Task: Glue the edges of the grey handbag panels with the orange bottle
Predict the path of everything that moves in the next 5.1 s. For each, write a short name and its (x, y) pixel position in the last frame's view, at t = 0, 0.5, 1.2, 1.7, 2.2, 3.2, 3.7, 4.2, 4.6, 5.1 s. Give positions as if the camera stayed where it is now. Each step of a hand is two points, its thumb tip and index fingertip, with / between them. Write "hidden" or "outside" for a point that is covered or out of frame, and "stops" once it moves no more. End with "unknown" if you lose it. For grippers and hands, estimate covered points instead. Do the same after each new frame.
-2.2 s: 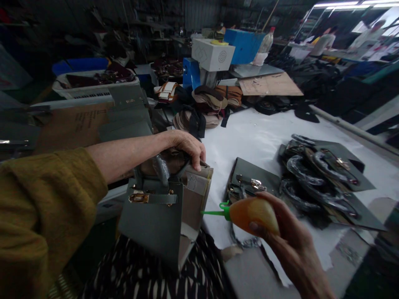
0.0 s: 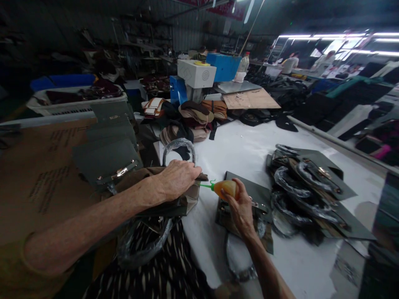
orange glue bottle with green nozzle: (225, 189) (226, 192) (224, 203) (224, 205) (223, 209) (223, 228) (223, 240) (226, 245) (223, 248) (224, 253)
grey handbag with wrapped handles: (163, 193) (162, 196) (163, 204) (162, 212) (161, 216) (163, 213) stops
left hand: (193, 178)/(194, 178) (192, 181)/(194, 182) (188, 195)/(194, 195) (186, 204)/(191, 202) (184, 207)/(191, 205) (183, 207)/(189, 206) stops
right hand: (224, 189)/(231, 180) (226, 191)/(231, 182) (224, 202)/(228, 191) (224, 203)/(228, 193) (223, 207)/(227, 196) (223, 224)/(225, 212) (224, 236)/(225, 221) (229, 238)/(227, 230) (227, 239)/(223, 234) (227, 243)/(222, 239)

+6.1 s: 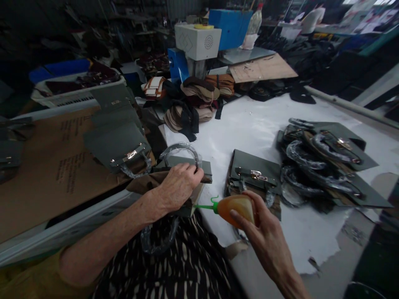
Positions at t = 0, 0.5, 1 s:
orange glue bottle with green nozzle: (234, 209) (234, 196) (256, 177)
left hand: (193, 179)/(198, 178) (190, 177)/(196, 176) (186, 169)/(191, 170)
right hand: (233, 208)/(239, 194) (234, 194)/(241, 183) (261, 172)/(265, 167)

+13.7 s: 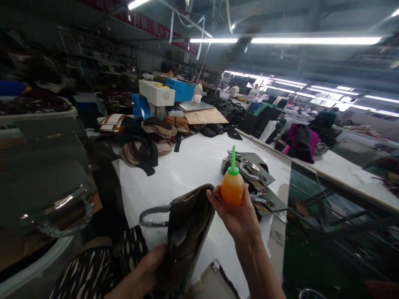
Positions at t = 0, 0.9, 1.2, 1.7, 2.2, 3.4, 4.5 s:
orange glue bottle with green nozzle: (233, 187) (233, 192) (232, 191) (226, 191) (227, 196) (233, 215) (211, 234)
grey handbag with wrapped handles: (187, 237) (186, 242) (174, 243) (172, 239) (176, 232) (171, 208) outside
left hand: (183, 247)/(184, 258) (184, 267)/(185, 264) outside/(143, 298) (146, 254)/(153, 257) (162, 225)/(160, 214) (169, 183)/(170, 190) (124, 256)/(125, 254)
right hand: (245, 182)/(230, 183) (247, 189)/(231, 185) (246, 189)/(231, 185) (241, 187)/(226, 182) (243, 190)/(226, 186) (247, 203)/(227, 204) (209, 238)/(219, 213)

